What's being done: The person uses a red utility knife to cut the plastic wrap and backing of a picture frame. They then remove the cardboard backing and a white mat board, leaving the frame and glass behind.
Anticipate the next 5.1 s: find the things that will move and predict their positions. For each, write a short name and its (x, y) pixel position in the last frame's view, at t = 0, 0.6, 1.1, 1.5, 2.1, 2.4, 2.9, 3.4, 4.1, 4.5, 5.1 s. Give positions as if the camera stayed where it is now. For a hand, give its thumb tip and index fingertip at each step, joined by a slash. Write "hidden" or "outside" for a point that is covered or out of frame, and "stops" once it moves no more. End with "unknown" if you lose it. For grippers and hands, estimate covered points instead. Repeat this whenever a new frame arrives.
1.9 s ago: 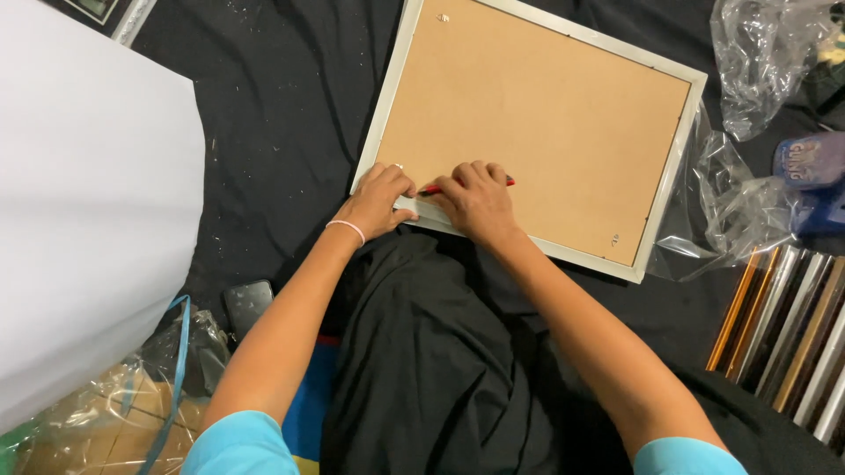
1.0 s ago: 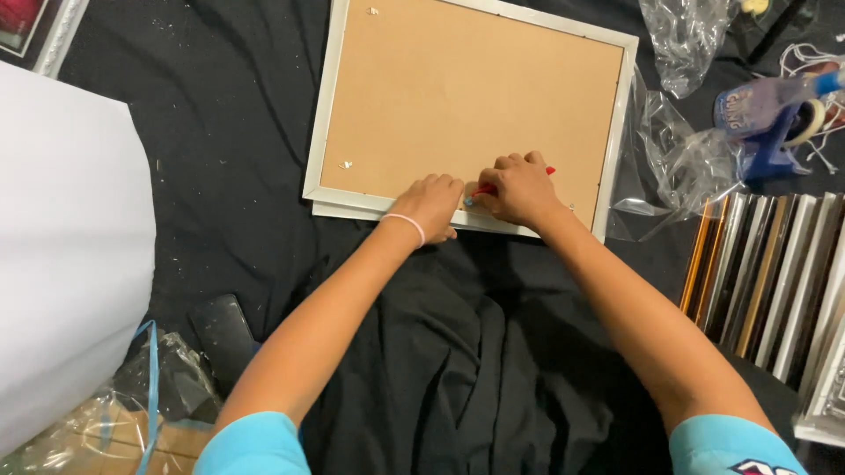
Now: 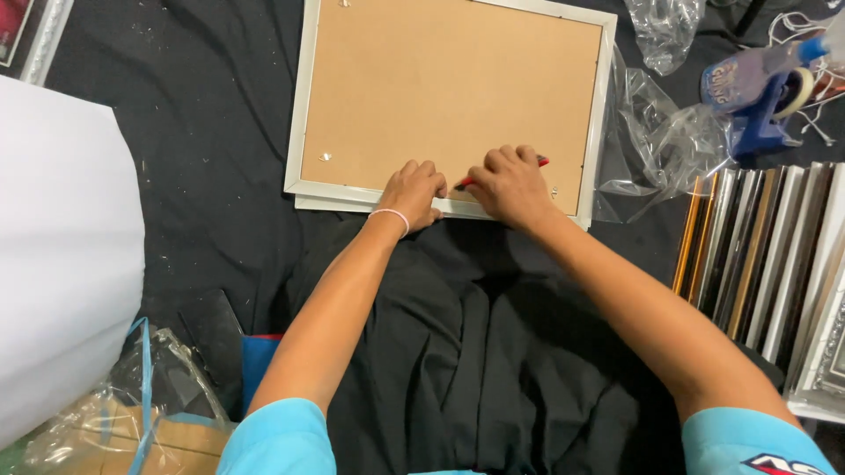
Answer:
red utility knife: (502, 173) (611, 196) (596, 195) (591, 189) (587, 193) (592, 196) (637, 186) (673, 149) (530, 184) (534, 175) (593, 164)
left hand: (439, 218)/(438, 196) (437, 219)/(437, 199) (526, 241)/(529, 204) (531, 232)/(538, 205) (541, 235)/(543, 209) (542, 235)/(543, 213) (542, 232)/(544, 216) (506, 167)/(497, 117) (503, 187)/(500, 129) stops
right hand: (470, 186)/(474, 176) (579, 203)/(584, 194) (566, 205)/(571, 192) (562, 204)/(564, 190) (558, 211)/(562, 202) (561, 211)/(567, 201) (602, 188)/(613, 179) (698, 103)/(676, 125) (554, 169)/(545, 177) (559, 163)/(548, 170) (572, 156)/(592, 165)

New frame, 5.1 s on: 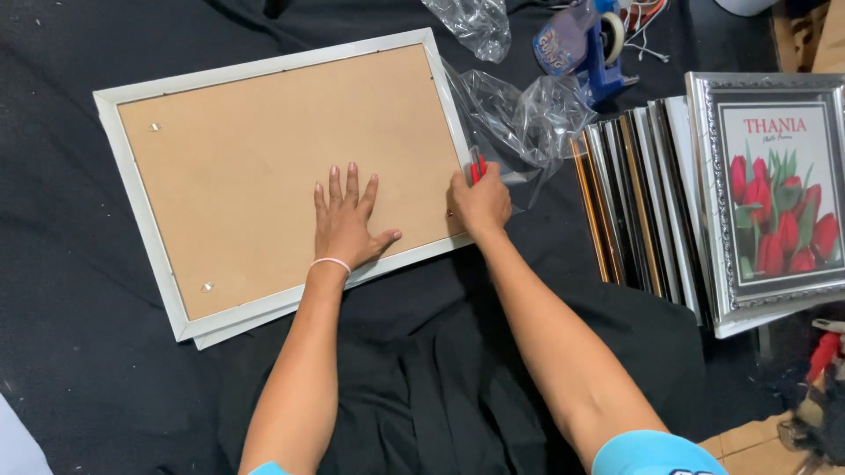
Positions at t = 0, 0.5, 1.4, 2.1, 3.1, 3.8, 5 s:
red utility knife: (477, 170) (461, 175) (474, 142) (397, 104) (423, 104) (430, 75) (434, 80)
left hand: (402, 234)/(375, 178) (401, 231)/(376, 177) (386, 205)/(349, 162) (386, 197)/(346, 159) (385, 196)/(347, 159) (384, 196)/(348, 158) (368, 196)/(336, 162)
right hand: (454, 172)/(478, 170) (460, 186)/(473, 180) (461, 140)/(467, 151) (415, 87)/(413, 97) (418, 57)/(418, 72) (429, 83)/(448, 75) (430, 86)/(445, 82)

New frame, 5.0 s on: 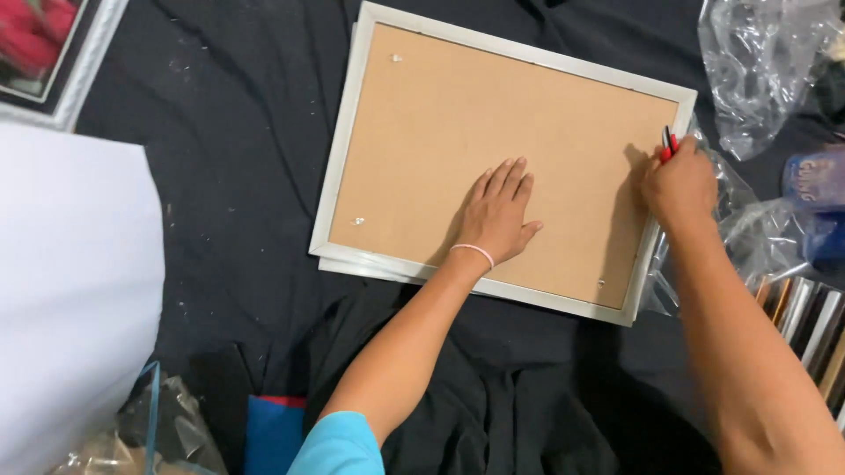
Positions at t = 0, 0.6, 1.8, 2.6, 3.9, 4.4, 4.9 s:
red utility knife: (669, 148) (743, 401) (662, 289) (688, 283) (604, 309) (563, 267) (565, 258)
brown cardboard backing board: (502, 161) (502, 161) (501, 176) (507, 202) outside outside outside
left hand: (538, 223)/(529, 176) (345, 215)/(340, 220) (350, 229)/(338, 221) (354, 254)/(339, 233) outside outside unknown
right hand: (663, 152)/(678, 154) (710, 354)/(689, 334) (642, 303)/(632, 295) (670, 284)/(688, 276) (586, 279)/(569, 283) (549, 264)/(548, 267) (544, 261)/(550, 260)

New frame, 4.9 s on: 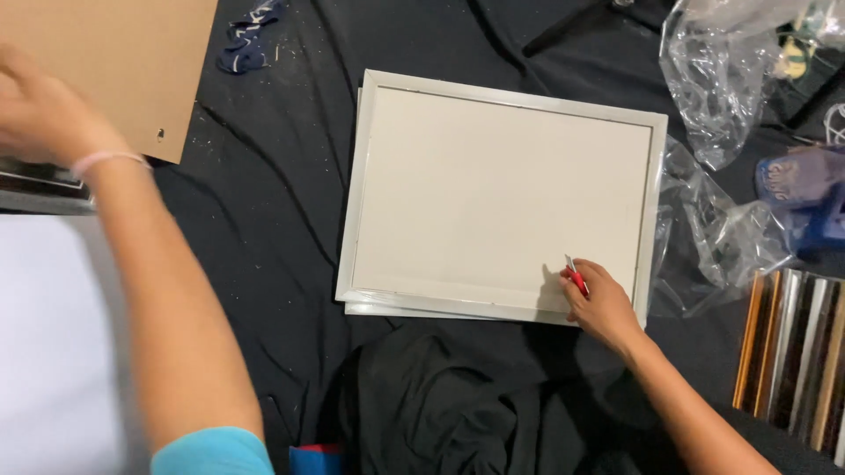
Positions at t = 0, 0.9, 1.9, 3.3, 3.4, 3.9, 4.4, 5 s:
red utility knife: (577, 278) (611, 297) (621, 313) (618, 297) (612, 299) (584, 312) (573, 297) (580, 319)
white mat board: (502, 198) (502, 198) (506, 210) (429, 178) (379, 164) (130, 46) (148, 65) (239, 93)
right hand: (559, 284)/(563, 281) (596, 314)/(615, 305) (607, 329)/(626, 303) (587, 318)/(618, 287) (587, 320)/(607, 286) (568, 326)/(574, 314) (558, 311)/(563, 298) (584, 339)/(590, 333)

